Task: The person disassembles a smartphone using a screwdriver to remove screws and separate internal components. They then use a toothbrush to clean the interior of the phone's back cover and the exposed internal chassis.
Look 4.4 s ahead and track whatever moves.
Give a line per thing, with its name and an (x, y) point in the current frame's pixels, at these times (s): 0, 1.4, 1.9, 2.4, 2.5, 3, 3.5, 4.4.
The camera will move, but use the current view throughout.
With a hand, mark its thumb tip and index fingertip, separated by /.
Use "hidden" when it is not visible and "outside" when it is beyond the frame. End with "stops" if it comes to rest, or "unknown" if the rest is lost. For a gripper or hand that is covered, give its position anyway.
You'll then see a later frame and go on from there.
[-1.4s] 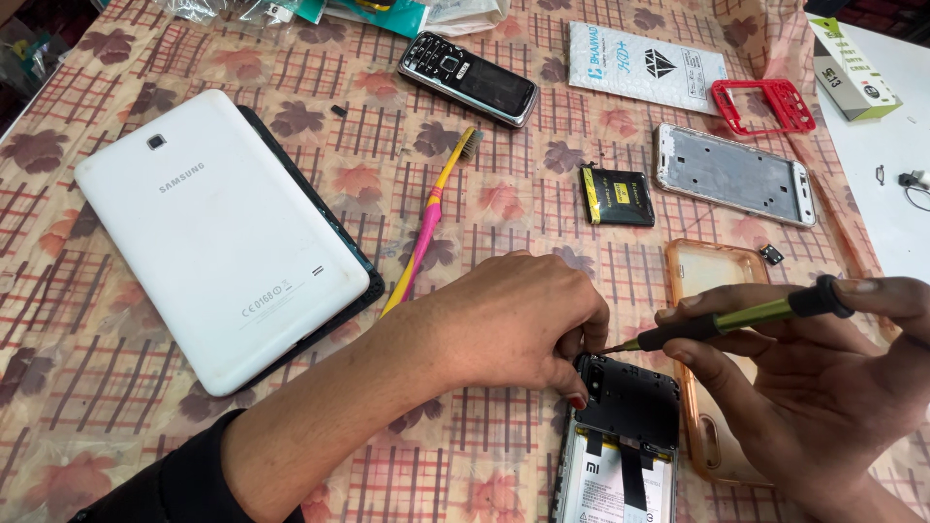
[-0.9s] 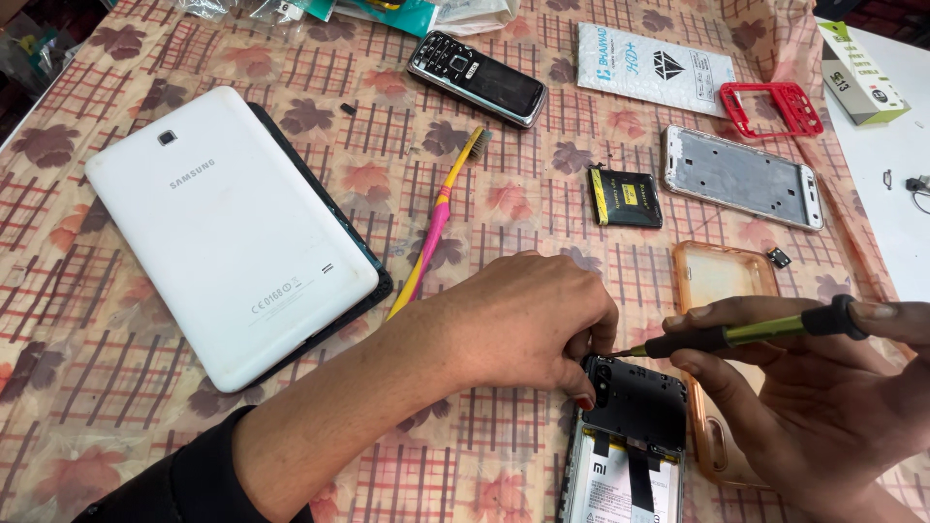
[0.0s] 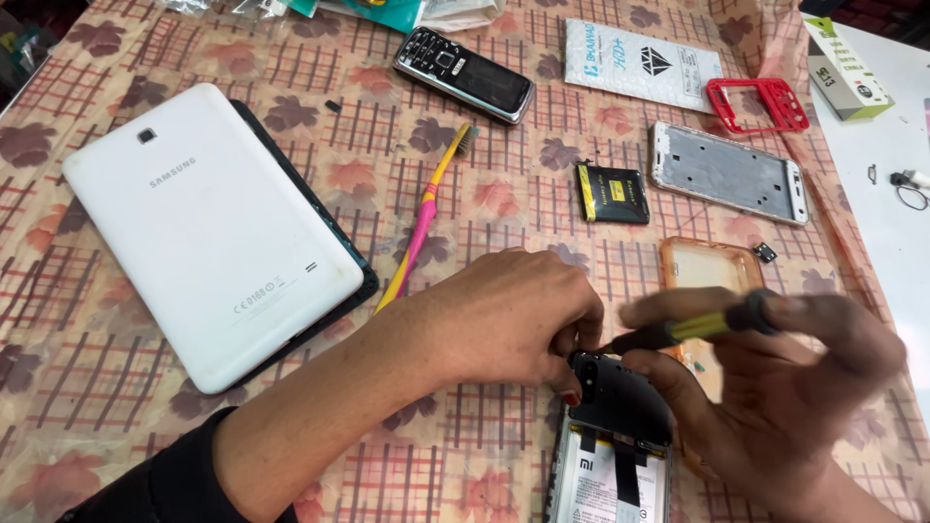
black and green screwdriver: (690, 328) (780, 248) (724, 307) (723, 303) (730, 297) (728, 298) (730, 325) (710, 329)
opened smartphone chassis: (615, 458) (597, 452) (555, 398) (553, 402) (553, 397) (559, 403) (560, 405) (561, 413)
black motherboard cover plate: (622, 398) (607, 395) (565, 301) (563, 306) (565, 302) (596, 317) (596, 318) (589, 325)
white Mi phone battery: (613, 484) (590, 480) (550, 414) (548, 417) (549, 414) (556, 422) (557, 424) (555, 434)
left hand: (567, 403)/(572, 347) (593, 446)/(571, 360) (546, 341)/(520, 281) (558, 380)/(579, 273) (560, 342)/(576, 257) (581, 324)/(579, 300) (587, 328)/(580, 304) (585, 356)/(614, 296)
right hand: (652, 360)/(759, 311) (732, 269)/(878, 177) (685, 338)/(814, 235) (680, 332)/(810, 258) (686, 324)/(818, 256) (688, 325)/(816, 269) (692, 341)/(787, 294) (709, 349)/(792, 313)

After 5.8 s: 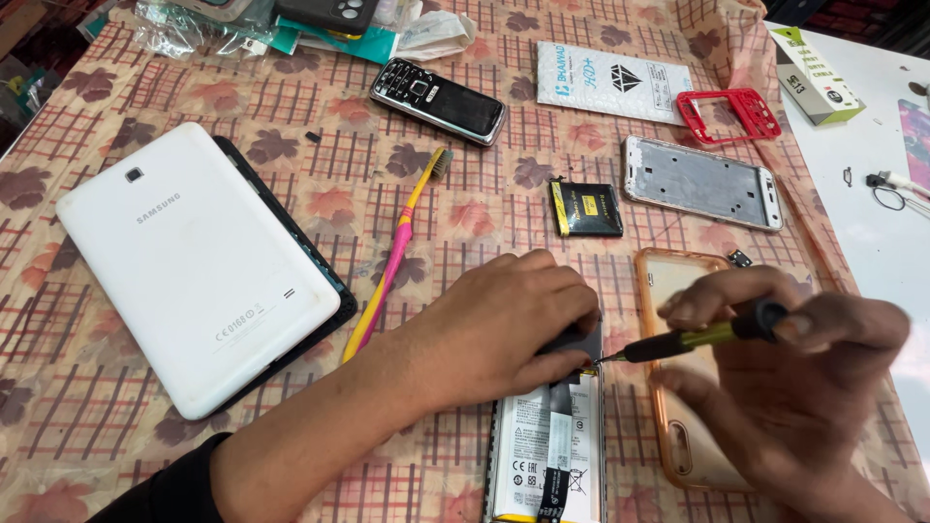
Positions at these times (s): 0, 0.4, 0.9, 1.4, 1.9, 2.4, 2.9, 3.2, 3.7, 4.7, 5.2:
black and green screwdriver: (690, 338) (690, 329) (769, 305) (805, 268) (834, 249) (691, 305) (712, 284) (706, 291) (692, 289) (669, 318) (667, 347)
opened smartphone chassis: (549, 426) (550, 422) (545, 430) (535, 417) (535, 417) (537, 413) (551, 437) (553, 438) (553, 434) (567, 440) (569, 443)
black motherboard cover plate: (575, 338) (578, 334) (557, 327) (536, 320) (516, 313) (552, 324) (584, 353) (584, 354) (575, 351) (596, 362) (602, 366)
white Mi phone battery: (548, 449) (548, 445) (542, 459) (532, 447) (532, 447) (532, 434) (545, 461) (546, 462) (547, 458) (561, 464) (565, 467)
left hand: (577, 366)/(579, 320) (579, 363)/(584, 345) (570, 365)/(589, 343) (578, 333)/(609, 295) (653, 318)/(655, 298) (544, 359)/(525, 287) (564, 385)/(541, 328) (571, 386)/(546, 330) (543, 374)/(536, 323) (556, 390)/(539, 338) (569, 393)/(559, 346)
right hand: (681, 378)/(796, 326) (678, 350)/(763, 303) (748, 312)/(772, 290) (795, 271)/(802, 262) (823, 253)/(856, 250) (676, 309)/(791, 264) (699, 300)/(813, 239) (693, 317)/(793, 253) (681, 321)/(784, 261) (644, 345)/(749, 291) (642, 369)/(756, 329)

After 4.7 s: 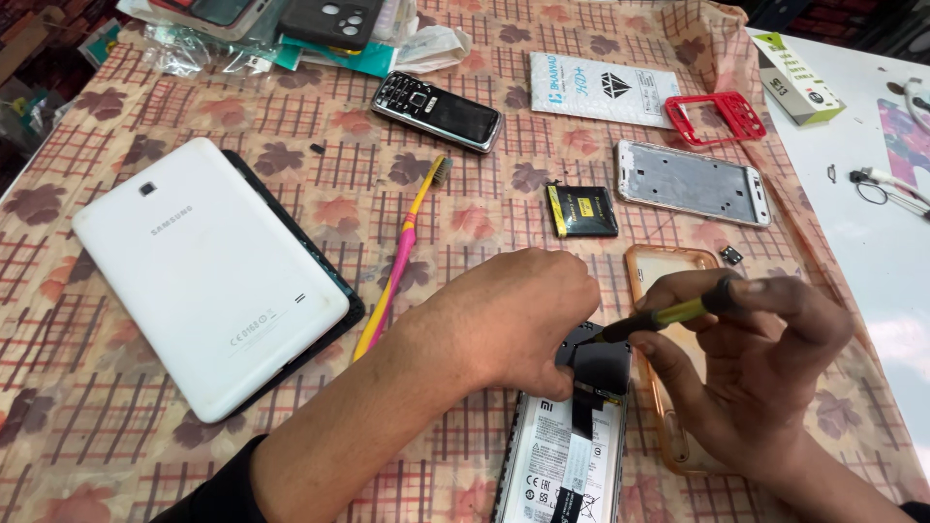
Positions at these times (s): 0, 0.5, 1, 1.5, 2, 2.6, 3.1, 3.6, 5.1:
black and green screwdriver: (664, 315) (664, 343) (670, 333) (667, 320) (665, 330) (661, 300) (657, 302) (676, 303) (652, 294)
left hand: (558, 389)/(540, 339) (571, 392)/(559, 346) (553, 378)/(548, 347) (571, 387)/(563, 346) (542, 370)/(535, 336) (560, 382)/(542, 334) (558, 379)/(536, 337) (556, 367)/(564, 330) (530, 383)/(545, 327)
right hand: (641, 343)/(739, 286) (641, 366)/(747, 323) (645, 353)/(758, 319) (661, 341)/(737, 290) (651, 346)/(748, 298) (667, 318)/(744, 260) (661, 322)/(733, 266) (680, 322)/(754, 272) (655, 303)/(746, 277)

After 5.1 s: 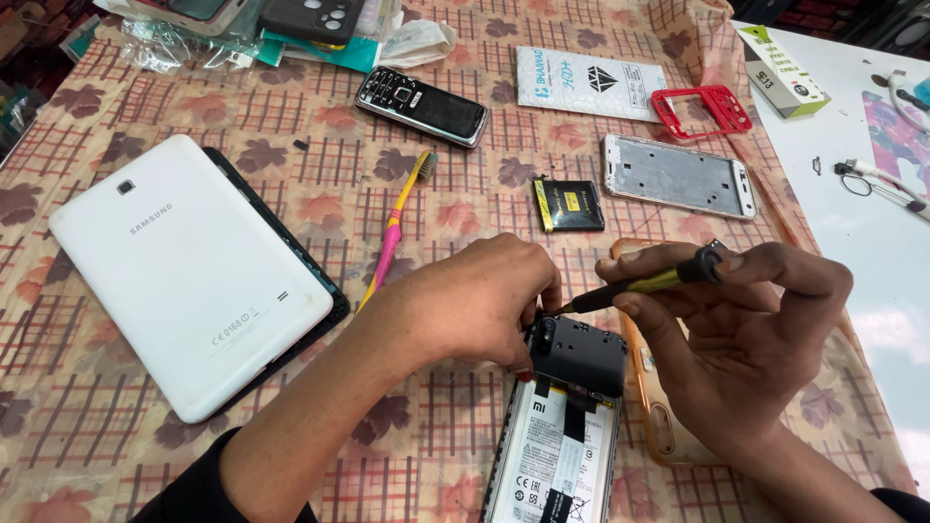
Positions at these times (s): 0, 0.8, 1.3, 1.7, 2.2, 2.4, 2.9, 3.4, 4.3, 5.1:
black and green screwdriver: (636, 286) (622, 279) (608, 246) (614, 263) (619, 253) (622, 261) (708, 209) (672, 231) (648, 250) (677, 240)
black motherboard cover plate: (580, 356) (579, 353) (577, 352) (574, 353) (576, 356) (578, 356) (578, 354) (588, 327) (614, 268) (654, 257)
left hand: (519, 378)/(534, 322) (526, 372)/(531, 326) (519, 375)/(530, 317) (529, 300)/(532, 300) (520, 323)/(533, 300) (531, 319)/(536, 301) (536, 320)/(541, 292) (539, 289)/(524, 268) (593, 244)/(580, 240) (603, 275)/(630, 251)
right hand: (641, 295)/(728, 268) (598, 307)/(700, 251) (608, 256)/(667, 192) (619, 277)/(680, 223) (616, 269)/(686, 214) (615, 293)/(690, 224) (708, 221)/(799, 154) (678, 238)/(723, 183) (620, 292)/(637, 276) (695, 289)/(654, 252)

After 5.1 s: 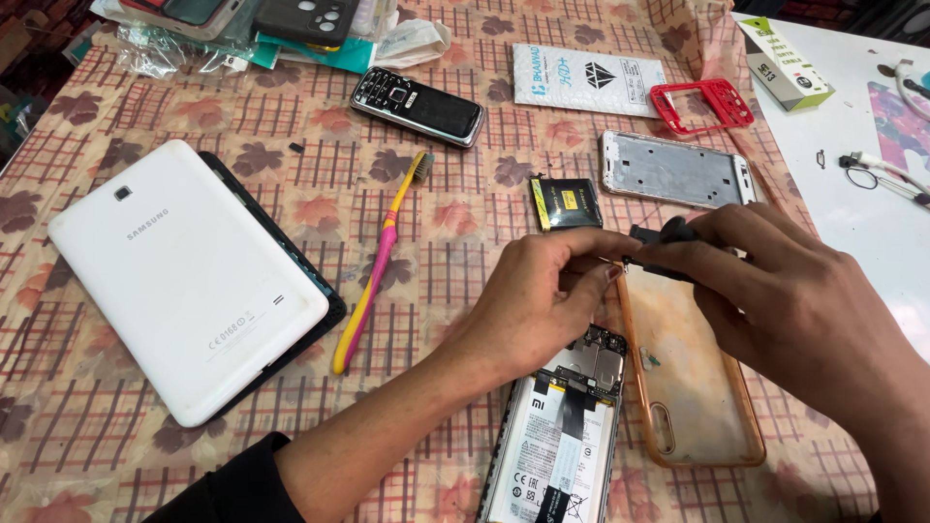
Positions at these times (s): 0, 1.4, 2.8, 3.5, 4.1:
black and green screwdriver: (677, 237) (666, 243) (716, 270) (687, 231) (699, 239)
black motherboard cover plate: (654, 254) (640, 263) (661, 248) (647, 218) (604, 304)
left hand: (603, 273)/(630, 249) (608, 275)/(592, 248) (628, 252)/(594, 203) (628, 280)/(603, 235) (608, 247)/(582, 212)
right hand: (696, 286)/(654, 249) (655, 300)/(628, 255) (649, 272)/(673, 247) (689, 268)/(706, 157) (692, 277)/(647, 250)

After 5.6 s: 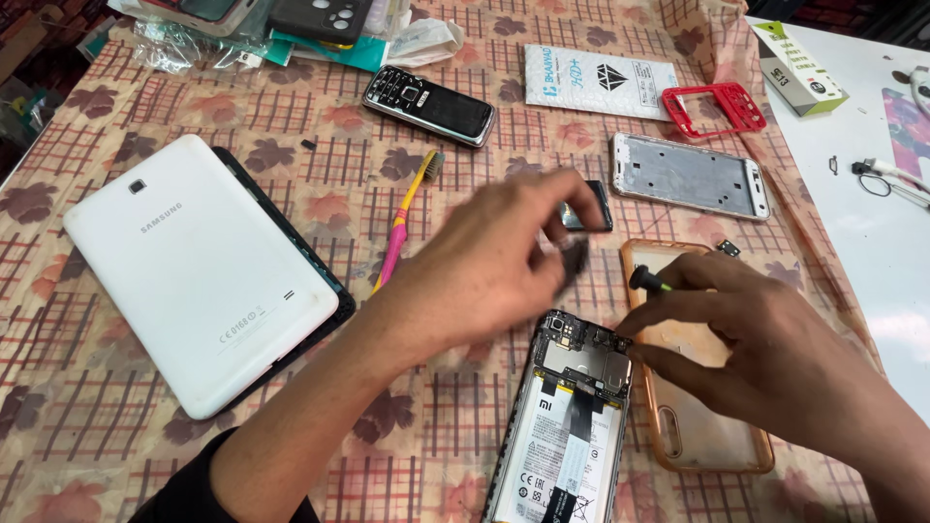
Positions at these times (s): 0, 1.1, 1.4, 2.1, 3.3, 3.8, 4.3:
black and green screwdriver: (657, 285) (638, 284) (661, 283) (644, 301) (734, 261) (587, 388) (704, 279)
opened smartphone chassis: (565, 427) (565, 427) (565, 427) (566, 427) (569, 426) (563, 422) (572, 363)
black motherboard cover plate: (573, 264) (468, 216) stops
white Mi phone battery: (559, 455) (559, 455) (559, 455) (560, 427) (538, 245) (502, 280) (463, 239)
phone motherboard: (586, 353) (588, 351) (599, 340) (597, 312) hidden hidden hidden
left hand: (547, 260)/(570, 229) (578, 303)/(565, 288) (606, 367)/(605, 304) (590, 328)/(583, 295) (530, 224)/(542, 173) (500, 193)/(489, 148) (599, 396)/(566, 320)
right hand: (639, 366)/(625, 326) (607, 344)/(608, 323) (622, 338)/(622, 307) (616, 365)/(615, 296) (661, 304)/(663, 270) (609, 510)/(567, 467) (659, 306)/(628, 277)

